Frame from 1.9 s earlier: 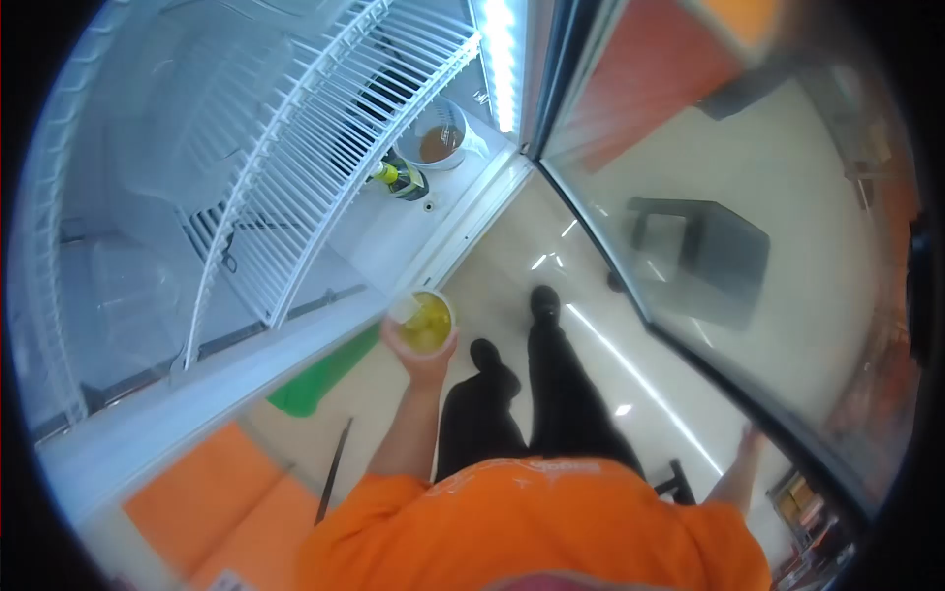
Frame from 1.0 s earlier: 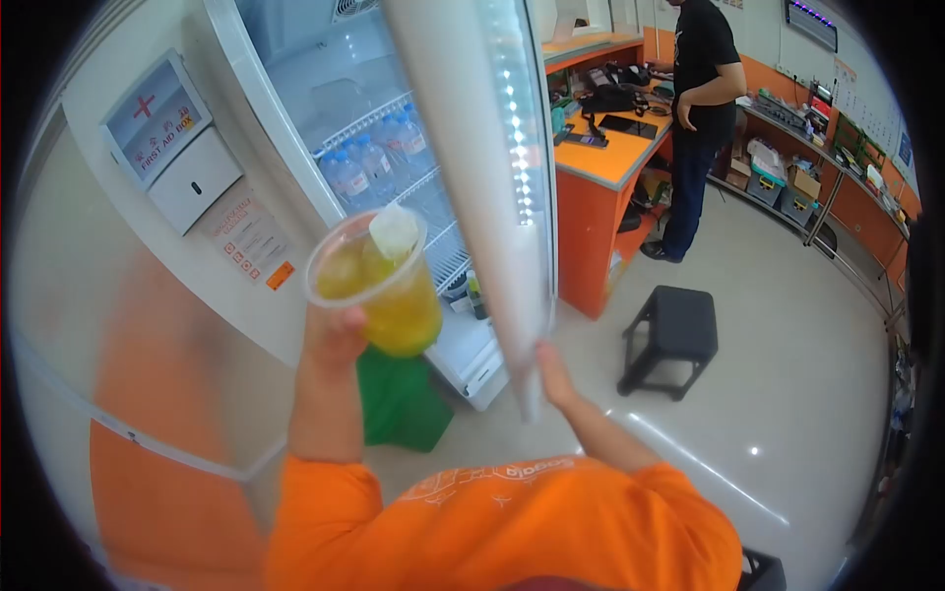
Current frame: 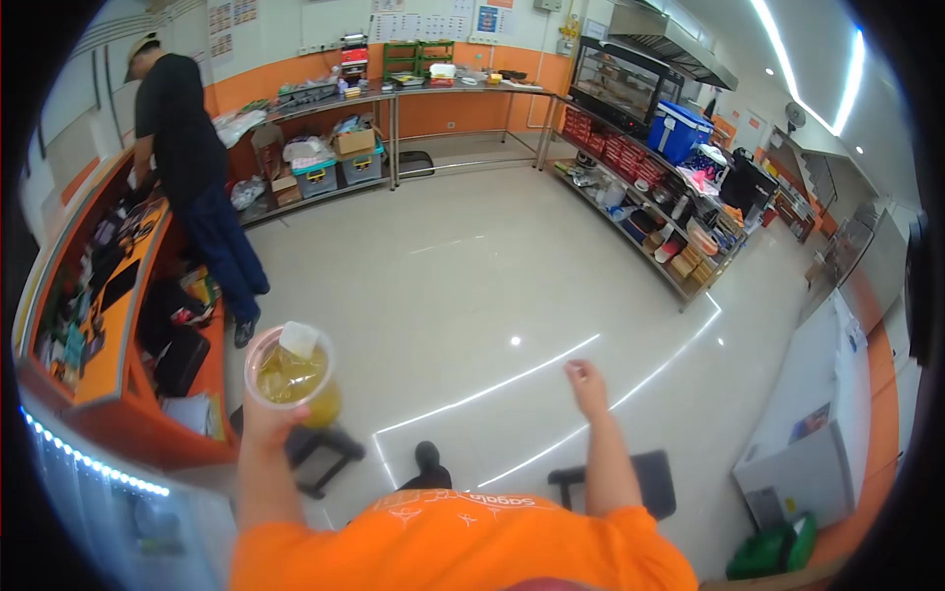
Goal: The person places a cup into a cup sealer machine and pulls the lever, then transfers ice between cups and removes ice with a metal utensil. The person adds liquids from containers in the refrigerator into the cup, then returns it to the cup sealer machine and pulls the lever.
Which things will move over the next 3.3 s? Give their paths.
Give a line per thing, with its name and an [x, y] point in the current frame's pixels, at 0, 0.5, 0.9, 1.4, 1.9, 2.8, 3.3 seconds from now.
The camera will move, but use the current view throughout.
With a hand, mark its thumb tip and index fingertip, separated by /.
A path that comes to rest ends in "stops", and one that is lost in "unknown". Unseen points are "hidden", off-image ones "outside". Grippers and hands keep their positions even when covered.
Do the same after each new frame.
clear plastic cup of iced yellow drink: [294, 375] [429, 132] [414, 98] [394, 80] [381, 62] [386, 57] [384, 53]
left hand: [307, 412]/[279, 330] [438, 141]/[422, 124] [423, 104]/[405, 93] [404, 87]/[389, 80] [366, 81]/[362, 77] [351, 75]/[349, 83] [351, 75]/[354, 76]
right hand: [571, 371]/[573, 367] [599, 385]/[608, 397] [492, 142]/[496, 138] [399, 80]/[390, 73] [385, 64]/[377, 59] [387, 59]/[384, 54] [387, 55]/[382, 51]

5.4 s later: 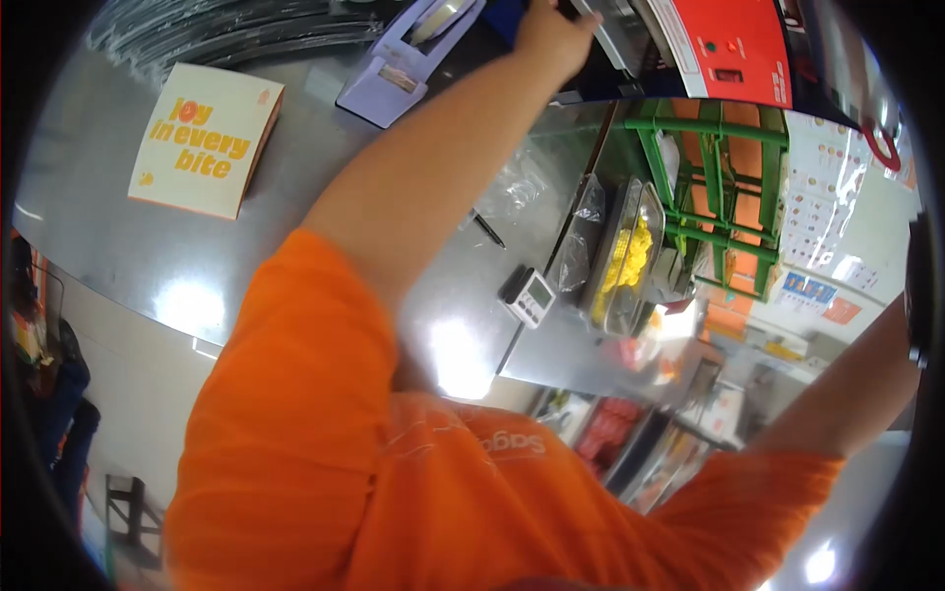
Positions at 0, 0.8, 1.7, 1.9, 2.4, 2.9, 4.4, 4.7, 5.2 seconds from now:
cup sealer lever with black grip: hidden hidden hidden hidden [785, 176] [841, 194] [858, 269] [857, 259] [877, 127]
left hand: [596, 24]/[567, 17] [511, 298]/[514, 291] [501, 288]/[496, 284] [500, 293]/[498, 288] [480, 302]/[489, 291] [783, 337]/[818, 309] [813, 192]/[831, 176] [762, 63]/[802, 39] [758, 51]/[792, 26]

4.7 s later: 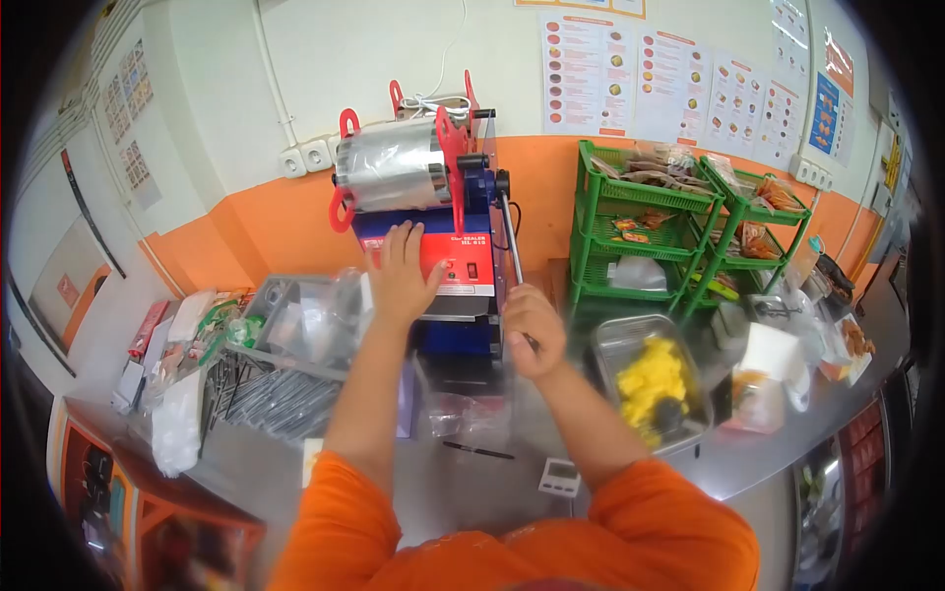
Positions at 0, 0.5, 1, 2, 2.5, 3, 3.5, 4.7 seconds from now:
cup sealer lever with black grip: [514, 248] [472, 107] [484, 65] [523, 270] [514, 257] [494, 221] [494, 104] hidden
cup sealer sliding metal tray: [459, 310] [459, 310] [459, 310] [459, 310] [459, 310] [459, 310] [459, 310] [435, 355]
left hand: [440, 261]/[417, 226] [438, 256]/[414, 226] [429, 250]/[416, 229] [435, 249]/[420, 226] [435, 249]/[418, 227] [437, 254]/[418, 229] [434, 255]/[417, 227] [420, 390]/[430, 389]
right hand: [506, 330]/[511, 330] outside/[504, 18] [496, 3]/[501, 9] [514, 350]/[514, 345] [514, 353]/[514, 348] [515, 254]/[520, 274] [506, 46]/[520, 35] [430, 348]/[417, 306]

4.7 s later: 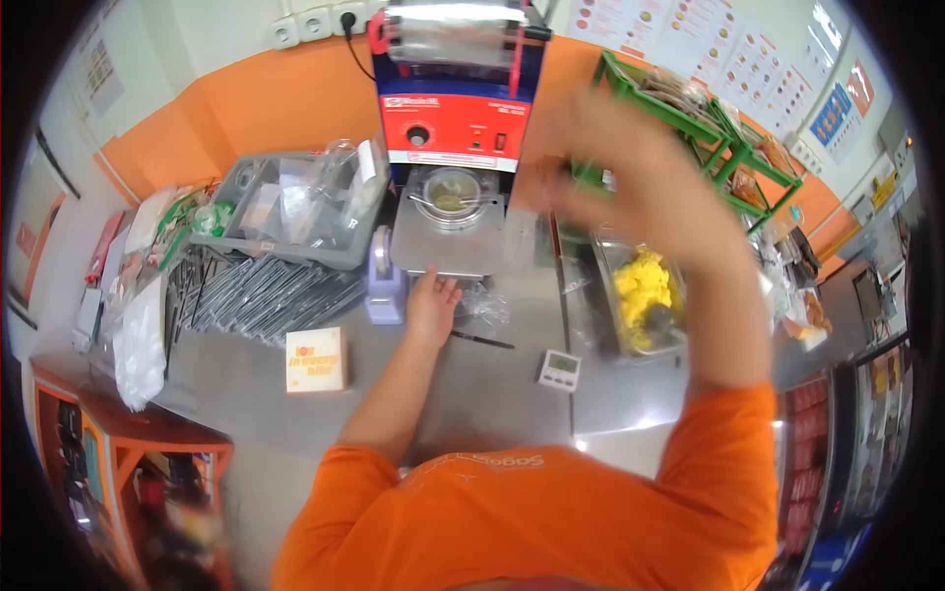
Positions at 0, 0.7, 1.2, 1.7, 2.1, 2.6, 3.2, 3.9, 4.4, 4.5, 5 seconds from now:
clear plastic cup of iced yellow drink: [452, 194] [452, 194] [452, 194] [452, 194] [452, 194] [445, 193] [446, 196] [444, 194] [442, 196] [446, 198] [429, 252]
left hand: [428, 267]/[438, 267] [427, 327]/[439, 321] [438, 333]/[449, 329] unknown
right hand: [546, 184]/[536, 137] [427, 157]/[412, 111] [456, 215]/[450, 202] [438, 229]/[445, 191] [430, 240]/[447, 192] [431, 208]/[457, 171] [437, 213]/[455, 169] [427, 205]/[456, 171] [427, 211]/[455, 173] [428, 215]/[456, 175] [422, 290]/[421, 213]

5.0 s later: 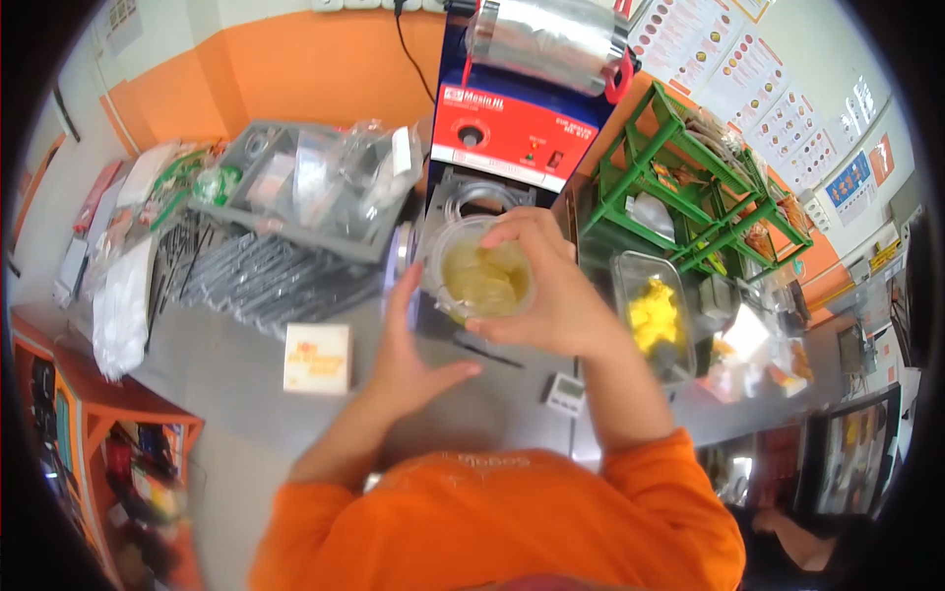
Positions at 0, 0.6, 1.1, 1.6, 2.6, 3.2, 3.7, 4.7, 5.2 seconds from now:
clear plastic cup of iced yellow drink: [481, 273] [407, 436] [406, 420] [423, 425] [429, 427] [433, 424] [431, 423] [436, 420] [440, 423]
clear plastic sealing film piece: [478, 266] [400, 450] [387, 441] [402, 435] [421, 413] [444, 395] [444, 408] [469, 396] [464, 400]
left hand: [469, 358]/[406, 273] [448, 468]/[392, 396] [427, 454]/[393, 399] [443, 443]/[437, 413] [443, 460]/[431, 401] [446, 454]/[418, 397] [422, 393]/[430, 390] [412, 400]/[413, 397] [416, 398]/[414, 398]
right hand: [481, 321]/[496, 238] [443, 492]/[436, 495] [405, 454]/[401, 450] [410, 440]/[407, 438] [421, 399]/[422, 396] [448, 376]/[457, 368] [433, 398]/[445, 393] [499, 376]/[494, 390] [461, 402]/[477, 409]

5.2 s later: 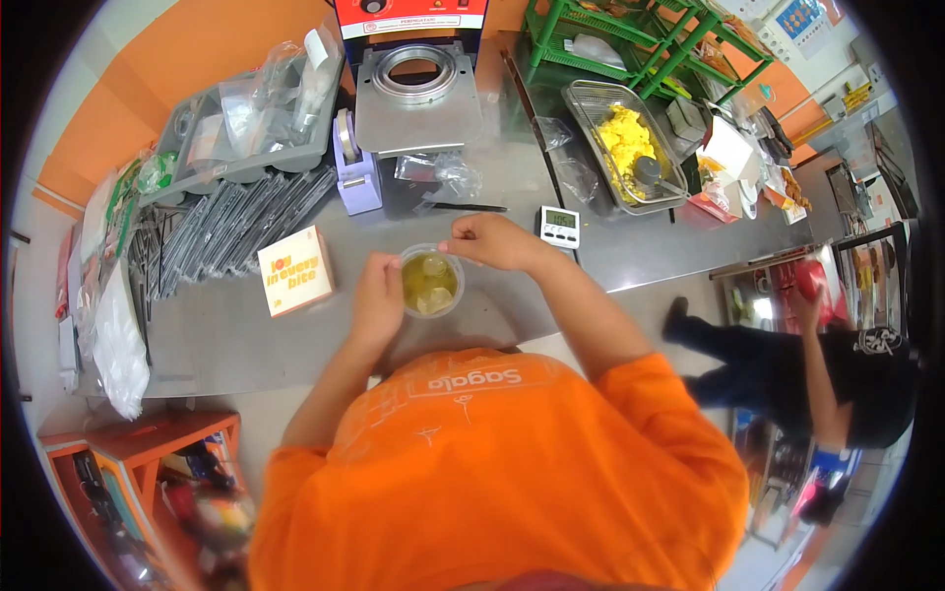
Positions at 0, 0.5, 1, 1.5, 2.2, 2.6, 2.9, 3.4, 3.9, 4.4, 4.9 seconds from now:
clear plastic cup of iced yellow drink: [430, 282] [433, 283] [426, 281] [425, 283] [418, 285] [423, 263] [407, 250] [407, 254] [408, 256] [398, 260] [396, 39]
clear plastic sealing film piece: [446, 247] [462, 252] [474, 249] [486, 246] stops
left hand: [395, 261]/[395, 264] [396, 266]/[396, 268] [377, 275]/[383, 276] [384, 287]/[380, 287] [362, 318]/[365, 308] [392, 313]/[364, 271] [451, 279]/[394, 220] unknown
right hand: [443, 249]/[463, 253] [464, 231]/[468, 249] [477, 254]/[486, 217] [413, 252]/[412, 250] [429, 310]/[385, 253] [448, 288]/[389, 230] [423, 285]/[380, 207] [473, 252]/[465, 198] [477, 210]/[478, 206] [417, 287]/[379, 221] [412, 56]/outside

